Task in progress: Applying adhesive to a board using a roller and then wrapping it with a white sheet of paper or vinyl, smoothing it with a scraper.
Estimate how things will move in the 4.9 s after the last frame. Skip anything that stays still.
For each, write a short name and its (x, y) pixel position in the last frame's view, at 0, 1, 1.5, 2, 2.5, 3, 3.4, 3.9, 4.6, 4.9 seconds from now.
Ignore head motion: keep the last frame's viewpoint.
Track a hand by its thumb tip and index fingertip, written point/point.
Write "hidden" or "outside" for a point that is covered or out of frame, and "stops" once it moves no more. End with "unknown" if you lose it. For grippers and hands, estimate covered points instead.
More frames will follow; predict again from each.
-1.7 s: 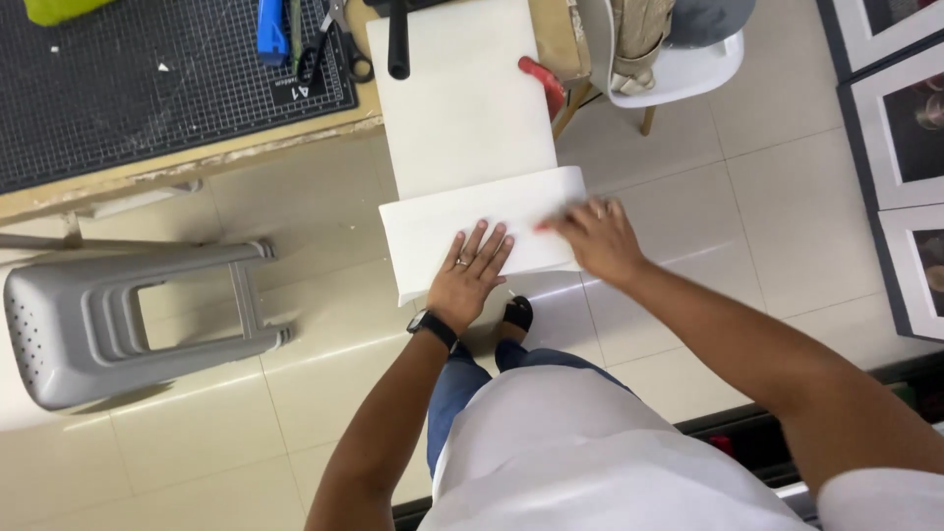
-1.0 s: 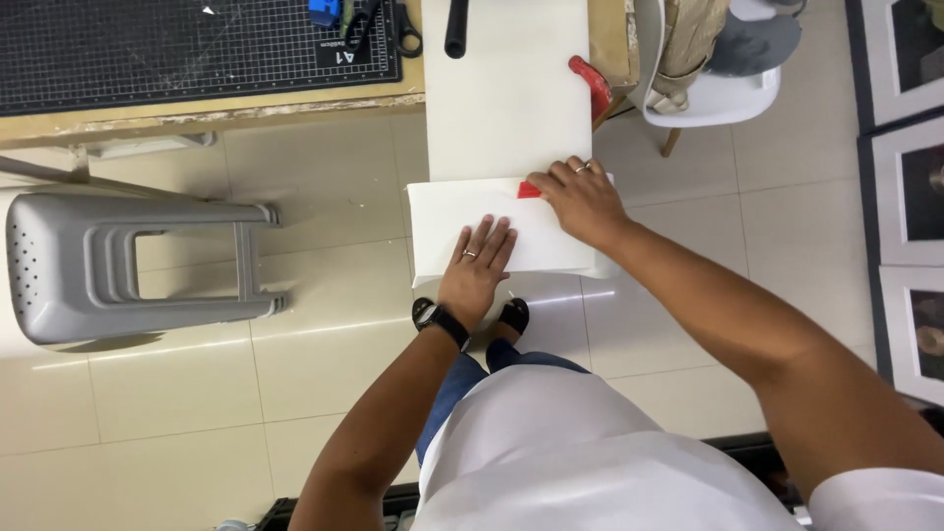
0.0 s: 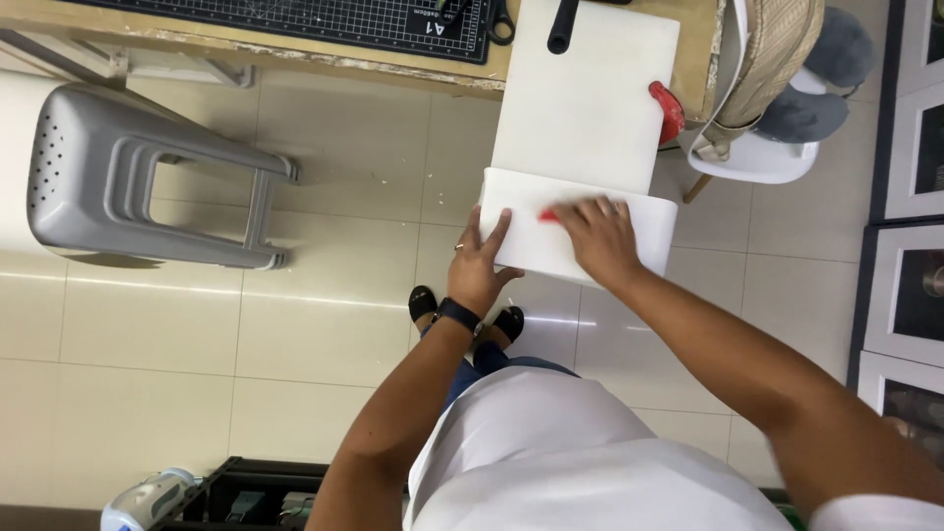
red plastic scraper: (550, 215) (513, 185) (498, 184) (585, 232) (607, 215) (641, 232) (615, 217) (615, 219) (487, 221) (491, 226)
left hand: (521, 273)/(507, 211) (517, 274)/(506, 215) (517, 275)/(507, 216) (516, 276)/(461, 196) (511, 275)/(463, 194) (511, 278)/(465, 194) (501, 275)/(454, 196) (501, 273)/(464, 209) stops
right hand: (563, 224)/(556, 209) (528, 196)/(519, 177) (512, 196)/(502, 175) (591, 251)/(596, 219) (606, 238)/(623, 206) (633, 252)/(665, 227) (617, 240)/(636, 223) (612, 242)/(638, 208) (501, 233)/(492, 220) (508, 240)/(496, 224)

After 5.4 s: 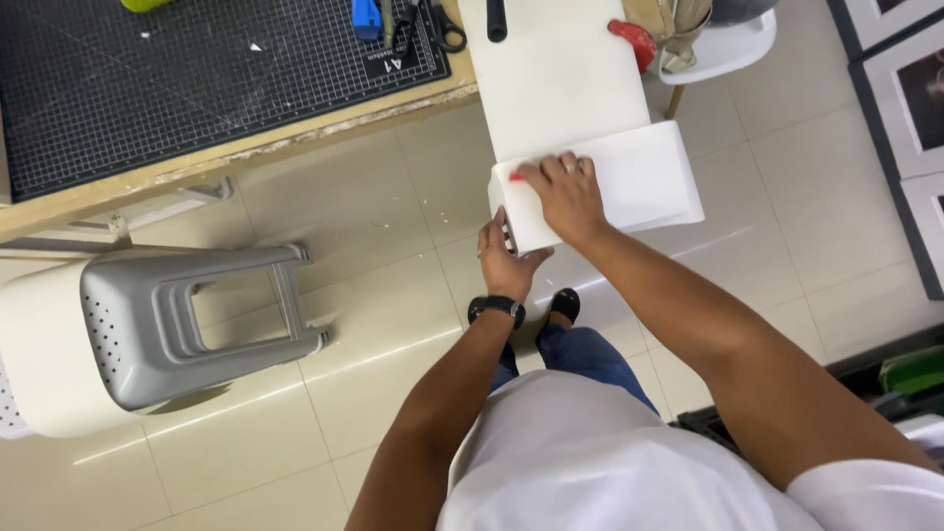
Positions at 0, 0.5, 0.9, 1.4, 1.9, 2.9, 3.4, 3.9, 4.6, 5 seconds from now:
red plastic scraper: (518, 176) (514, 190) (513, 201) (533, 252) (512, 183) (666, 188) (670, 196) (587, 212) (664, 204) (667, 216)
left hand: (550, 253)/(500, 210) (549, 250)/(501, 210) (549, 248)/(499, 209) (547, 248)/(502, 211) (540, 246)/(500, 212) (546, 250)/(498, 212) (547, 248)/(490, 211) (544, 249)/(480, 210) (546, 252)/(479, 206) (570, 259)/(558, 209)
right hand: (537, 180)/(522, 171) (534, 194)/(519, 187) (531, 206)/(520, 200) (553, 252)/(541, 246) (526, 202)/(518, 164) (664, 210)/(682, 179) (668, 218)/(688, 186) (593, 237)/(594, 225) (671, 233)/(691, 214) (658, 219)/(666, 200)

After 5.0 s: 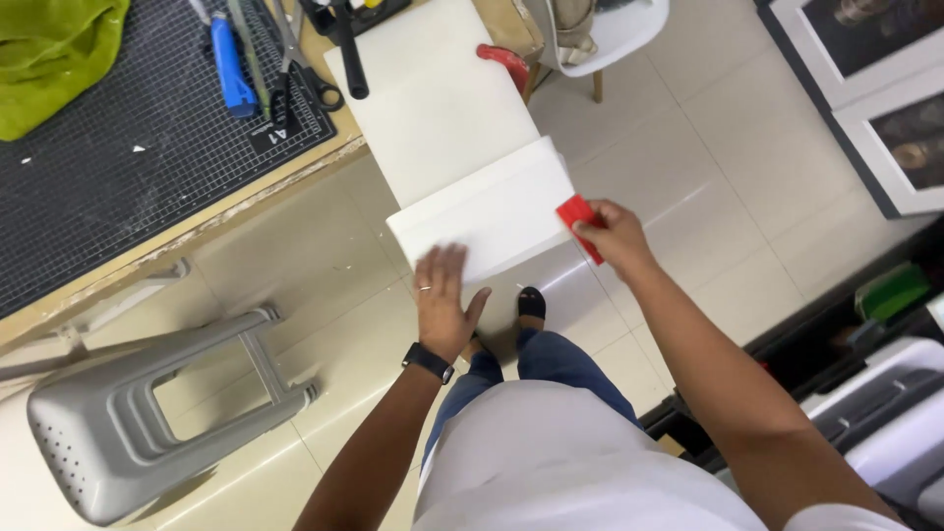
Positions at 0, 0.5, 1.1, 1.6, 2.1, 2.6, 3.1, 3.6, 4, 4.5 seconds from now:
red plastic scraper: (580, 224) (573, 205) (544, 157) (536, 159) (538, 145) (555, 168) (554, 222) (559, 168) (558, 164) (568, 192)
left hand: (491, 290)/(465, 246) (531, 253)/(529, 212) (532, 256)/(532, 215) (530, 254)/(529, 213) (531, 254)/(527, 212) (535, 253)/(527, 215) (511, 264)/(497, 230) stops
right hand: (571, 229)/(576, 208) (591, 214)/(580, 209) (565, 161)/(535, 143) (550, 158)/(527, 148) (553, 152)/(529, 125) (573, 177)/(549, 157) (578, 218)/(550, 210) (583, 174)/(568, 167) (580, 168)/(553, 152) (588, 192)/(558, 185)

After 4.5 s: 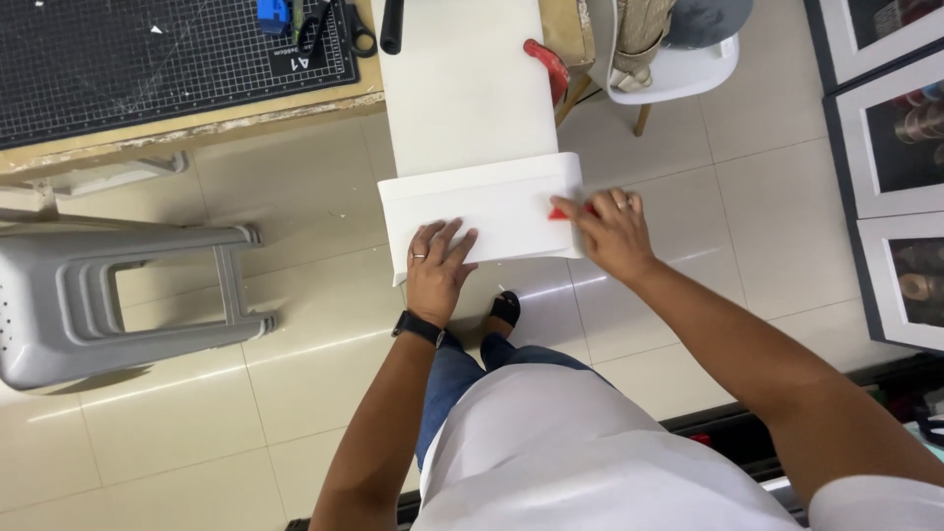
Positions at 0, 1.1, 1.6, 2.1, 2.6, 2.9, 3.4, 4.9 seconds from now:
red plastic scraper: (562, 212) (505, 167) (488, 215) (447, 186) (427, 181) (533, 162) (456, 181) (513, 185)
left hand: (478, 263)/(475, 231) (476, 265)/(474, 233) (473, 263)/(473, 234) (474, 265)/(473, 234) (447, 266)/(387, 221) (465, 267)/(395, 221) (467, 269)/(400, 223) (392, 269)/(396, 220)
right hand: (582, 220)/(554, 202) (522, 173)/(500, 155) (510, 218)/(485, 207) (468, 190)/(443, 179) (448, 186)/(424, 170) (545, 168)/(536, 152) (473, 188)/(459, 173) (517, 205)/(527, 168)

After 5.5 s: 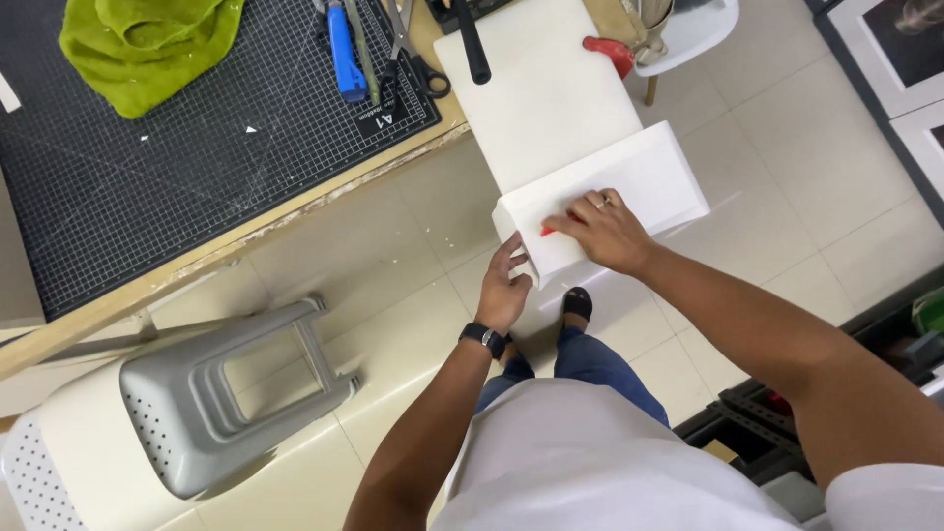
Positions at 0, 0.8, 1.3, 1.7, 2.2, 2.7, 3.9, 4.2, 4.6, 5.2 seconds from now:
red plastic scraper: (547, 230) (525, 216) (657, 181) (672, 191) (582, 231) (616, 147) (657, 195) (589, 95) (599, 85) (599, 85)
board box wrapped in white sheet: (600, 201) (602, 198) (602, 201) (599, 204) (601, 204) (600, 203) (587, 209) (589, 210) (585, 212) (581, 227)
left hand: (523, 281)/(516, 234) (519, 281)/(516, 235) (519, 277)/(514, 234) (519, 281)/(513, 238) (518, 281)/(512, 239) (529, 281)/(508, 239) (611, 250)/(612, 216) (614, 249)/(613, 215) (613, 248)/(613, 213) (615, 233)/(615, 205)
right hand: (566, 226)/(546, 221) (543, 217)/(527, 211) (664, 204)/(671, 186) (672, 214)/(689, 185) (591, 255)/(587, 227) (625, 165)/(631, 118) (688, 192)/(670, 185) (607, 99)/(590, 68) (666, 159)/(643, 165) (623, 155)/(604, 170)

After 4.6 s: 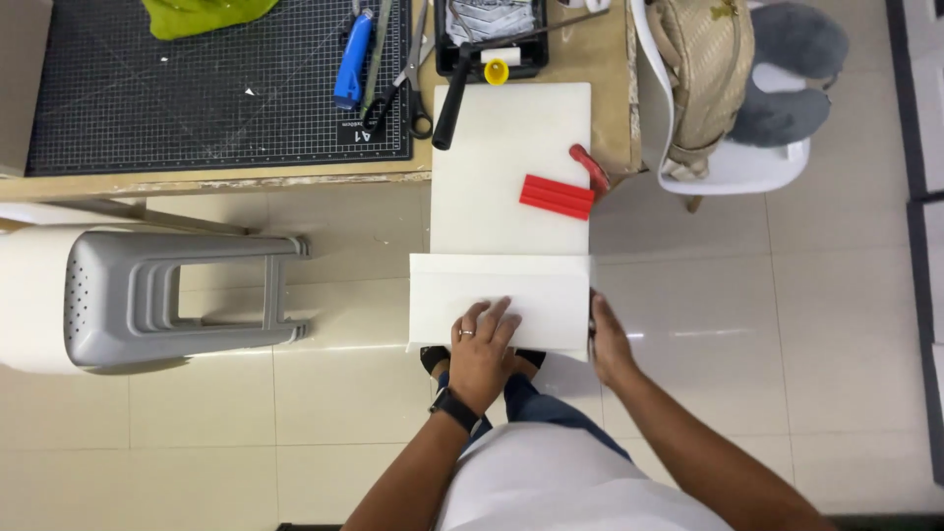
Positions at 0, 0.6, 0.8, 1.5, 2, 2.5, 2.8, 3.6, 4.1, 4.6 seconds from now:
board box wrapped in white sheet: (500, 302) (499, 312) (500, 310) (533, 311) (524, 315) (518, 307) (497, 310) (509, 308) stops
adhesive roller with black handle: (466, 56) (466, 56) (466, 56) (466, 56) (466, 56) (491, 66) (485, 49) outside (477, 15) outside
left hand: (506, 348)/(517, 318) (502, 338)/(516, 313) (503, 331)/(516, 309) (430, 326)/(423, 287) (489, 328)/(488, 283) (483, 378)/(525, 330) (478, 365)/(525, 332) (480, 353)/(523, 331) stops
right hand: (595, 292)/(584, 284) (588, 260)/(568, 265) (579, 260)/(560, 267) (621, 289)/(635, 276) (542, 207)/(568, 175) (483, 120)/(493, 80) (477, 83)/(481, 77) outside outside outside

